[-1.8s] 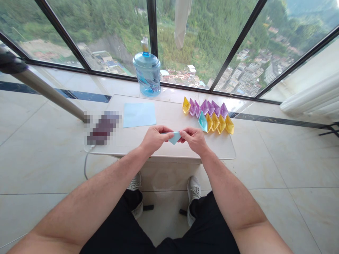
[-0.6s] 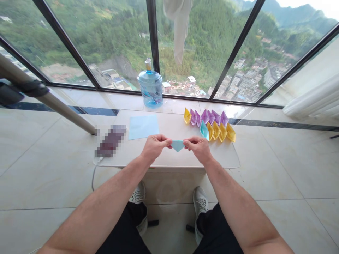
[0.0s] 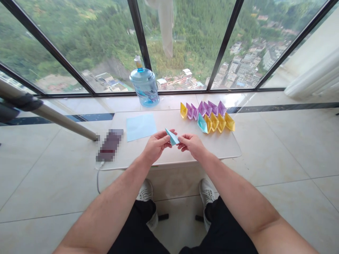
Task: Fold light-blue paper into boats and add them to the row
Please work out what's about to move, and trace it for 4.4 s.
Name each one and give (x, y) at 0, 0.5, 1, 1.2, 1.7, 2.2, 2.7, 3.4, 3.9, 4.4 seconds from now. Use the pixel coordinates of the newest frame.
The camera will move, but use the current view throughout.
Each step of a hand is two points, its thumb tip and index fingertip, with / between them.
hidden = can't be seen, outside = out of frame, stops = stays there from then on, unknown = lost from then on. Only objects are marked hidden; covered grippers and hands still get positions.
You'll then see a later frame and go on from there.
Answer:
light-blue folded paper boat: (173, 138) (173, 139) (175, 143) (176, 144) (173, 141) (176, 134) (177, 135) (177, 141) (177, 139) (179, 137)
left hand: (172, 136)/(175, 131) (177, 139)/(178, 134) (174, 139)/(175, 142) (174, 140)/(174, 146) (171, 137)/(170, 141) (173, 138)/(173, 140) (180, 142)/(182, 141) (175, 143)/(179, 138) (175, 139)/(177, 133) (176, 140)/(177, 131)
right hand: (177, 136)/(177, 140) (174, 141)/(173, 135) (176, 143)/(178, 143) (177, 143)/(180, 144) (177, 138)/(179, 139) (178, 138)/(177, 140) (179, 139)/(181, 141) (180, 140)/(180, 138) (181, 138)/(181, 137) (181, 137)/(182, 134)

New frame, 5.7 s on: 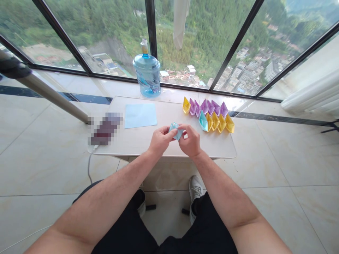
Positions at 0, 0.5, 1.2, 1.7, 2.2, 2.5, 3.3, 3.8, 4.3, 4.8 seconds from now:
light-blue folded paper boat: (176, 131) (174, 132) (173, 132) (176, 133) (179, 133) (179, 134) (177, 133) (172, 139) (173, 136) (166, 128)
left hand: (179, 130)/(179, 130) (180, 132)/(179, 131) (179, 137)/(179, 135) (182, 138)/(179, 137) (183, 138)/(181, 139) (184, 140)/(181, 141) (180, 131)/(176, 129) (175, 129)/(174, 130) (173, 126)/(172, 128) (161, 115)/(158, 117)
right hand: (181, 134)/(177, 130) (177, 129)/(176, 127) (176, 130)/(176, 129) (177, 129)/(178, 129) (179, 126)/(178, 128) (181, 125)/(181, 130) (176, 129)/(177, 129) (174, 131)/(175, 133) (176, 129)/(177, 132) (176, 131)/(178, 133)

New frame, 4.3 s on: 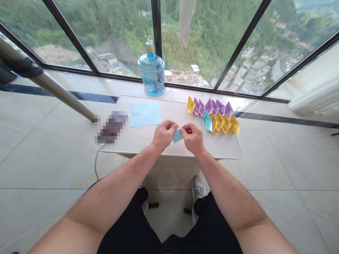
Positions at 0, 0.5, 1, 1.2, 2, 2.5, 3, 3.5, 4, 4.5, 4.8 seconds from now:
light-blue folded paper boat: (177, 135) (172, 127) (177, 138) (176, 142) (180, 132) (178, 129) (178, 129) (179, 128) (179, 130) stops
left hand: (178, 125)/(177, 128) (166, 114)/(164, 116) (180, 123)/(178, 125) (183, 126)/(180, 129) (179, 129)/(180, 136) (177, 129)/(178, 133) (177, 130)/(179, 132) (177, 131)/(179, 132) (176, 134)/(180, 133) (179, 135)/(183, 130) (180, 136)/(184, 131)
right hand: (181, 129)/(182, 132) (182, 130)/(183, 132) (177, 129)/(180, 130) (175, 136)/(177, 137) (180, 130)/(182, 134) (178, 131)/(179, 132) (179, 131)/(181, 135) (179, 132)/(180, 134) (181, 133)/(183, 137) (180, 129)/(181, 131) (181, 127)/(181, 131)

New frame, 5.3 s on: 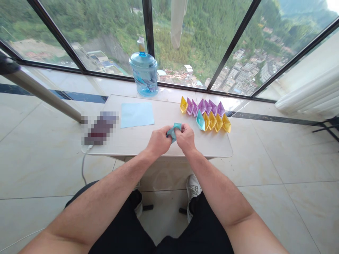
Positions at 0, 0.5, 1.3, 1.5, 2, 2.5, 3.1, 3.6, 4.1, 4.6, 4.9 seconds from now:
left hand: (170, 136)/(177, 131) (173, 130)/(171, 124) (173, 129)/(172, 126) (171, 128)/(170, 122) (164, 122)/(169, 122) (171, 131)/(169, 125) (170, 134)/(170, 134) (165, 133)/(167, 134) (166, 133)/(165, 133) (165, 133)/(165, 134) (166, 134)/(168, 130)
right hand: (175, 128)/(175, 128) (179, 128)/(178, 124) (176, 129)/(176, 126) (176, 127)/(175, 119) (179, 127)/(176, 123) (175, 130)/(176, 127) (174, 134)/(173, 134) (174, 136)/(172, 136) (175, 136)/(173, 135) (175, 136)/(175, 137) (175, 135)/(174, 131)

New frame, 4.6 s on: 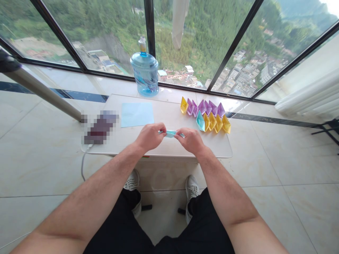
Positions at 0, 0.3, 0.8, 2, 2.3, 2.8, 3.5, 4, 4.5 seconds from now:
left hand: (166, 133)/(165, 134) (166, 134)/(168, 130) (168, 134)/(168, 131) (171, 129)/(166, 129) (171, 130)/(168, 128) (171, 130)/(168, 130) (171, 132)/(168, 135) (172, 134)/(170, 136) (168, 137)/(166, 140)

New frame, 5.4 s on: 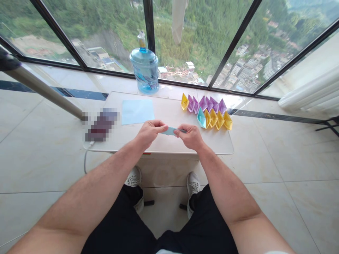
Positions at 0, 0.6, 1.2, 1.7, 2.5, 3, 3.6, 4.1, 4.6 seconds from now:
light-blue folded paper boat: (171, 131) (171, 132) (171, 124) (167, 127) (170, 130) (168, 130) (169, 131) (173, 125) (176, 127)
left hand: (171, 126)/(166, 130) (172, 131)/(170, 136) (167, 120)/(168, 114) (170, 122)/(168, 120) (173, 124)/(170, 122) (170, 123)/(167, 124) (167, 127)/(169, 123) (167, 117)/(168, 116) (172, 117)/(170, 121)
right hand: (175, 131)/(176, 136) (174, 133)/(176, 138) (178, 124)/(176, 132) (174, 131)/(172, 129) (173, 133)/(174, 136) (170, 142)/(172, 143) (177, 144)/(177, 147) (181, 141)/(179, 143) (172, 136)/(176, 136)

